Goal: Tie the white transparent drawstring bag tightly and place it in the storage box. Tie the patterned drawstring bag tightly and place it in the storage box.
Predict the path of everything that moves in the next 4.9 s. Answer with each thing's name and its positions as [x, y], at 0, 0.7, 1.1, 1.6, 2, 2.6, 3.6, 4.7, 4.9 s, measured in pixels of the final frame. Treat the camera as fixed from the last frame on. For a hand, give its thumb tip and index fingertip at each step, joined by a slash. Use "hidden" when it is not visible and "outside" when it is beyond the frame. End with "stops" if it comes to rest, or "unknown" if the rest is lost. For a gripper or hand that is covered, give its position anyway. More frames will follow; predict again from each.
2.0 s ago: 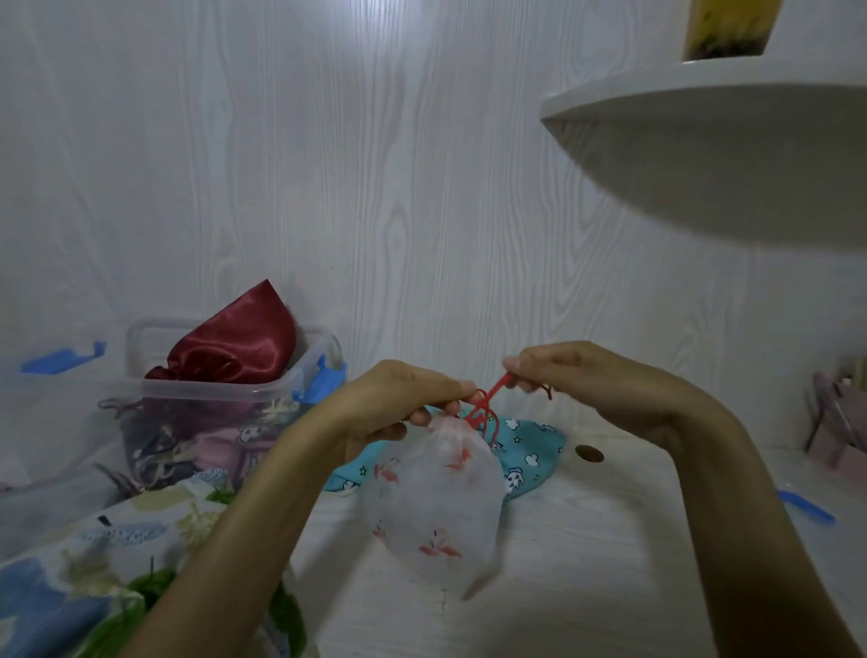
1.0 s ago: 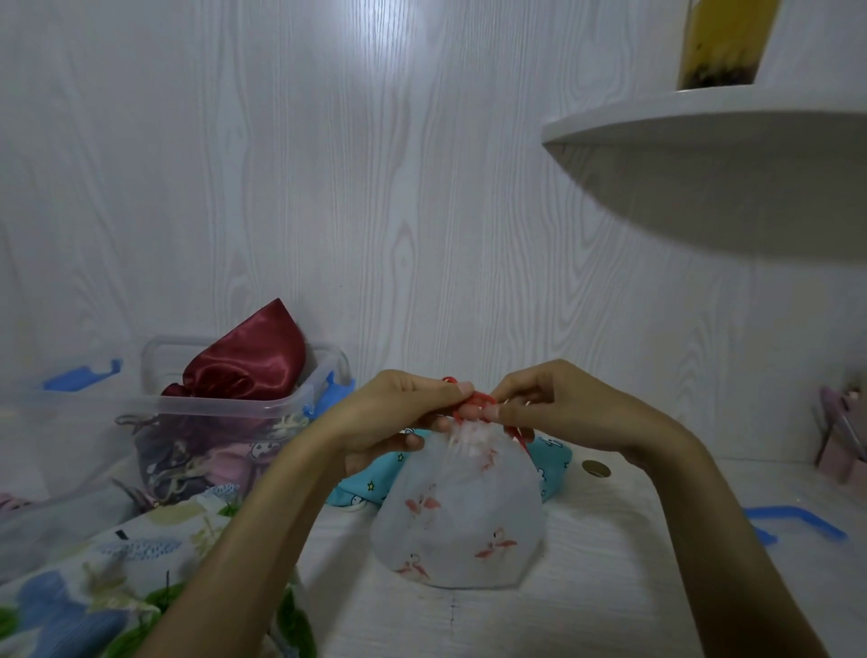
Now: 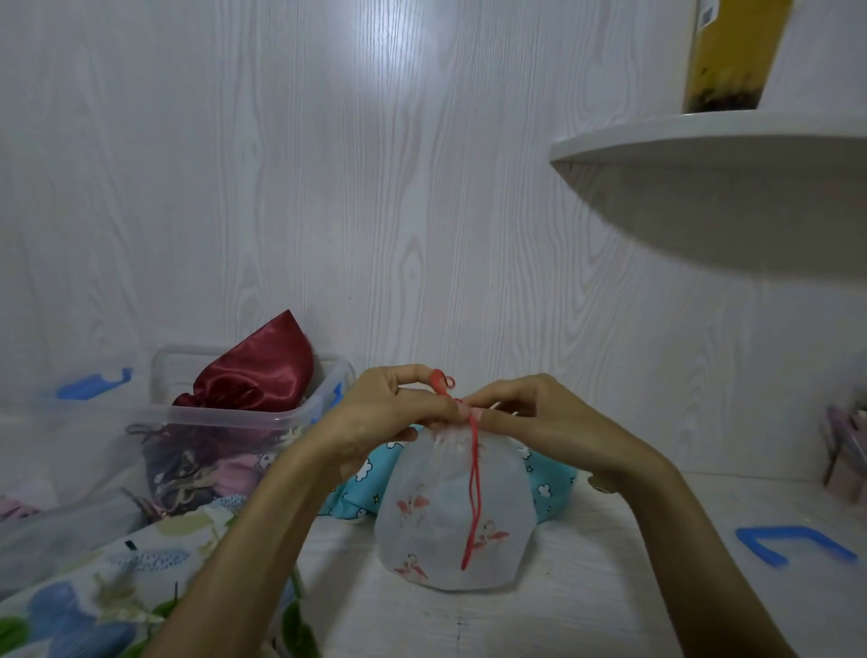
translucent white flamingo drawstring bag: [455, 505] [442, 500] [445, 498] [438, 502] [425, 534] [368, 448] [258, 427] [242, 415] [242, 415]
tree-patterned drawstring bag: [135, 590] [135, 590] [135, 590] [135, 590] [135, 590] [135, 590] [135, 590] [442, 442] [489, 427]
left hand: [470, 412]/[460, 398] [459, 383]/[462, 367] [462, 378]/[458, 373] [438, 391]/[435, 386] [403, 413]/[414, 406] [365, 372]/[370, 351] [257, 399]/[232, 420] [379, 404]/[374, 413] [420, 370]/[427, 349]
right hand: [462, 409]/[446, 412] [466, 388]/[450, 404] [475, 365]/[461, 374] [490, 391]/[502, 409] [462, 437]/[462, 463] [408, 537]/[408, 408] [303, 382]/[302, 391] [515, 362]/[523, 382] [528, 387]/[527, 396]

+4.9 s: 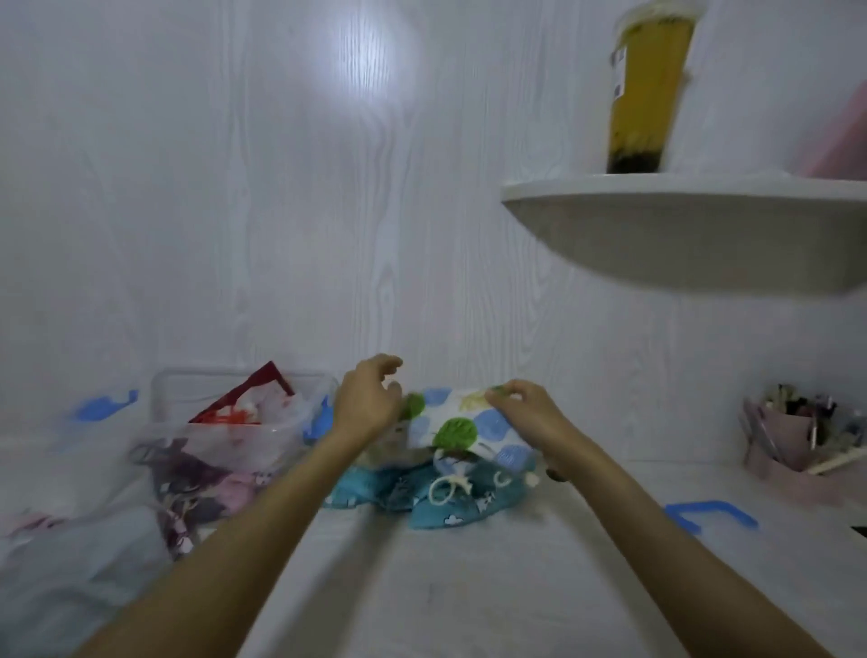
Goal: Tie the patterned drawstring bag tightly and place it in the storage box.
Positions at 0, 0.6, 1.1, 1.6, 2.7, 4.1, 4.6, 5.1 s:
tree-patterned drawstring bag: [450, 427] [436, 462] [453, 488] [450, 501] [481, 477] [452, 487] [444, 498] [443, 498]
left hand: [396, 382]/[402, 364] [405, 425]/[402, 459] [394, 524]/[386, 523] [371, 608]/[392, 548] [409, 487]/[423, 509] [384, 500]/[378, 530] [338, 544]/[331, 573] [407, 538]/[419, 584]
right hand: [486, 393]/[486, 400] [418, 507]/[459, 442] [516, 499]/[530, 487] [465, 583]/[507, 568] [601, 454]/[583, 463] [540, 507]/[575, 556] [558, 557]/[591, 605] [489, 588]/[519, 560]

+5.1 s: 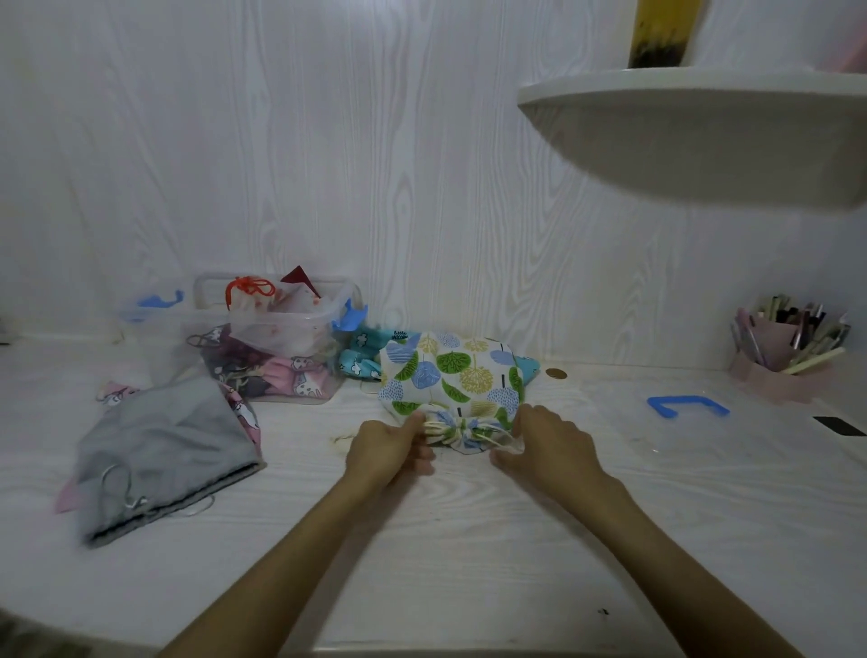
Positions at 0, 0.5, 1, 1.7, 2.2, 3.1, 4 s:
tree-patterned drawstring bag: [451, 387] [450, 368] [441, 325] [450, 358] [457, 387] [455, 366] [452, 361]
left hand: [422, 406]/[431, 441] [392, 352]/[410, 349] [389, 259]/[398, 253] [448, 292]/[464, 300] [502, 356]/[511, 383] [446, 311]/[464, 333] [459, 309]/[473, 316]
right hand: [488, 443]/[514, 425] [478, 367]/[484, 397] [464, 286]/[466, 312] [482, 314]/[498, 341] [471, 278]/[460, 268] [479, 310]/[474, 307] [462, 329]/[469, 325]

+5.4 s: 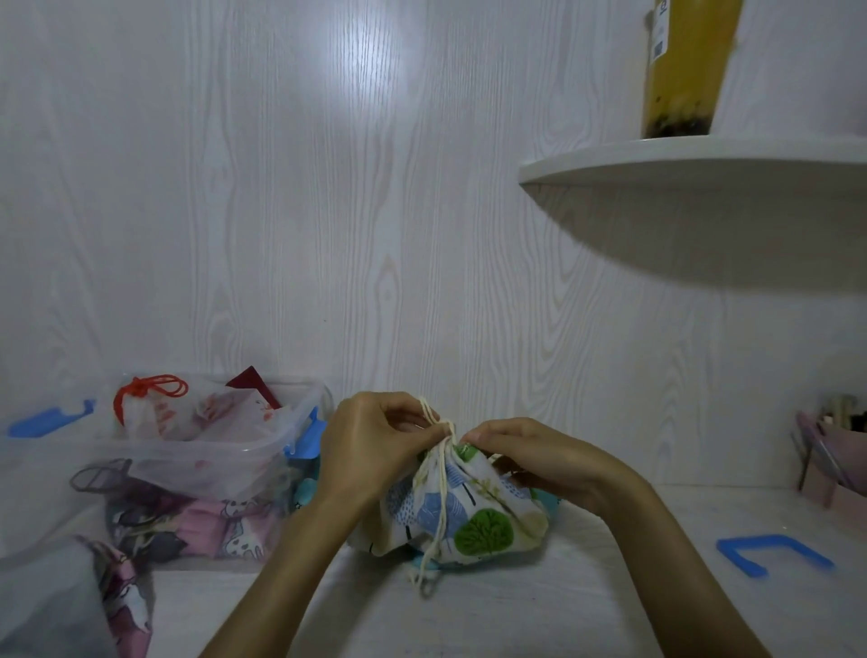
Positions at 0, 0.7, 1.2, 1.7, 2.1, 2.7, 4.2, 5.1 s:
tree-patterned drawstring bag: [454, 509] [458, 509] [459, 491] [463, 491] [447, 480] [459, 537] [444, 501] [425, 502]
left hand: [455, 424]/[440, 424] [453, 439]/[452, 438] [438, 416]/[430, 427] [458, 416]/[450, 427] [419, 380]/[407, 396] [473, 442]/[457, 453] [416, 415]/[416, 415] [403, 389]/[423, 397]
right hand: [464, 435]/[453, 456] [487, 434]/[493, 436] [522, 374]/[512, 390] [499, 365]/[504, 390] [477, 420]/[465, 413] [474, 475]/[485, 485] [442, 432]/[461, 440] [430, 462]/[439, 519]

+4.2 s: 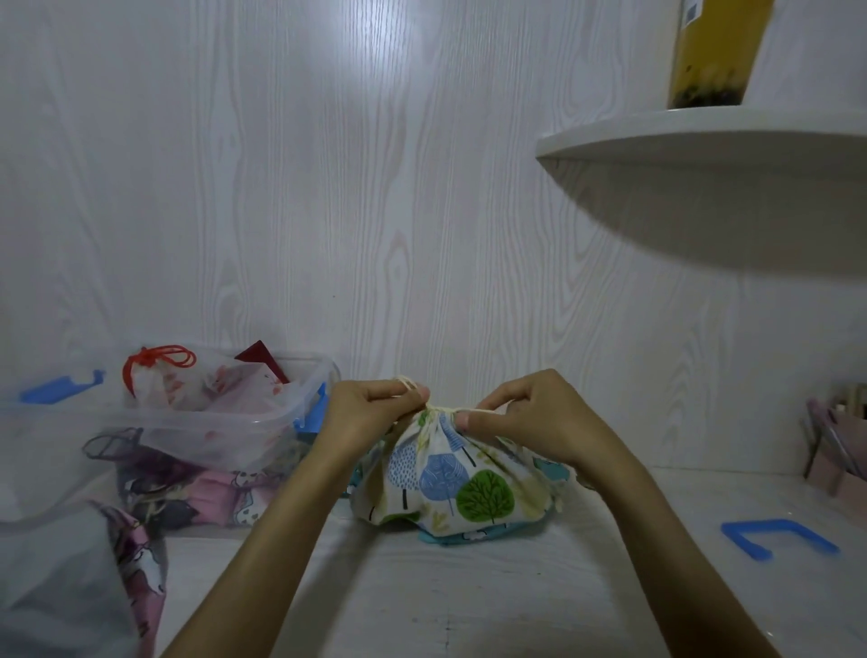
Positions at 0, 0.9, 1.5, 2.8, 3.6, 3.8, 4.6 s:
tree-patterned drawstring bag: [454, 478] [434, 479] [459, 521] [457, 504] [459, 497] [459, 489] [454, 465]
left hand: [426, 392]/[427, 392] [414, 366]/[434, 374] [458, 442]/[452, 474] [451, 426]/[465, 420] [441, 426]/[424, 406] [447, 408]/[441, 390] [426, 386]/[422, 385]
right hand: [454, 409]/[472, 418] [440, 439]/[448, 495] [501, 441]/[526, 488] [500, 427]/[489, 440] [444, 423]/[439, 433] [444, 412]/[443, 417] [479, 387]/[479, 390]

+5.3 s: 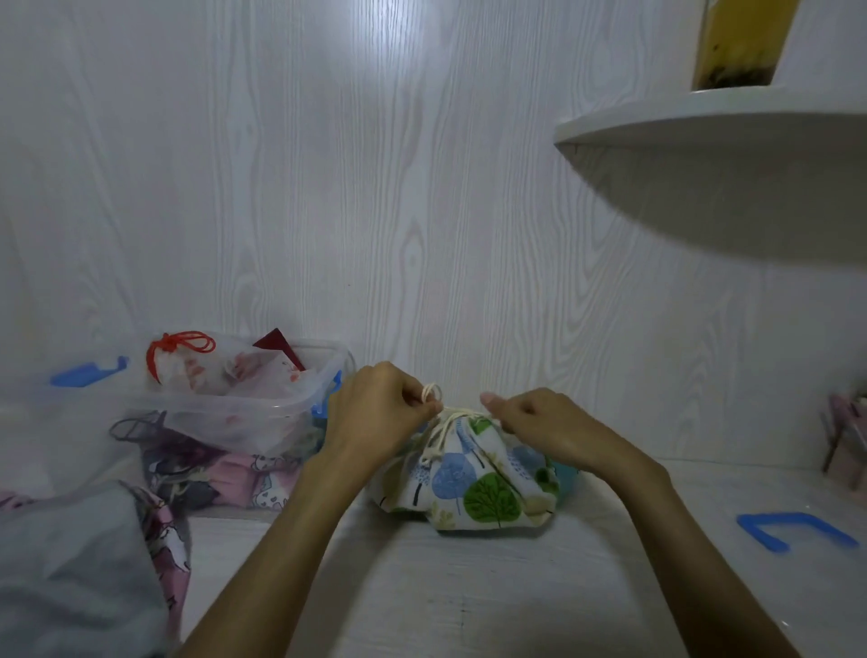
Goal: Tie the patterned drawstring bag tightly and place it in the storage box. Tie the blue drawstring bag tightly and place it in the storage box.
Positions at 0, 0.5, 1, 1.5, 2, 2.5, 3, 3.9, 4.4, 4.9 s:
tree-patterned drawstring bag: [463, 478] [461, 496] [470, 479] [469, 334] [224, 378] [226, 407] [211, 404] stops
blue unicorn-print drawstring bag: [562, 478] [562, 478] [562, 478] [562, 478] [562, 478] [562, 478] [562, 478] [492, 522] [442, 495] [471, 487]
left hand: [438, 396]/[425, 411] [448, 498]/[431, 472] [443, 470]/[420, 469] [427, 322]/[409, 317] [191, 377]/[152, 385] [194, 388]/[196, 402] [279, 364]/[282, 346] [403, 506]/[411, 496] [349, 457]/[388, 462] [503, 608]/[437, 584]
right hand: [478, 393]/[513, 444] [474, 516]/[478, 420] [489, 486]/[511, 479] [508, 316]/[514, 318] [275, 383]/[279, 353] [275, 396]/[288, 405] [445, 449]/[434, 431] [574, 491]/[553, 499] [447, 375]/[473, 354] [499, 453]/[489, 440]

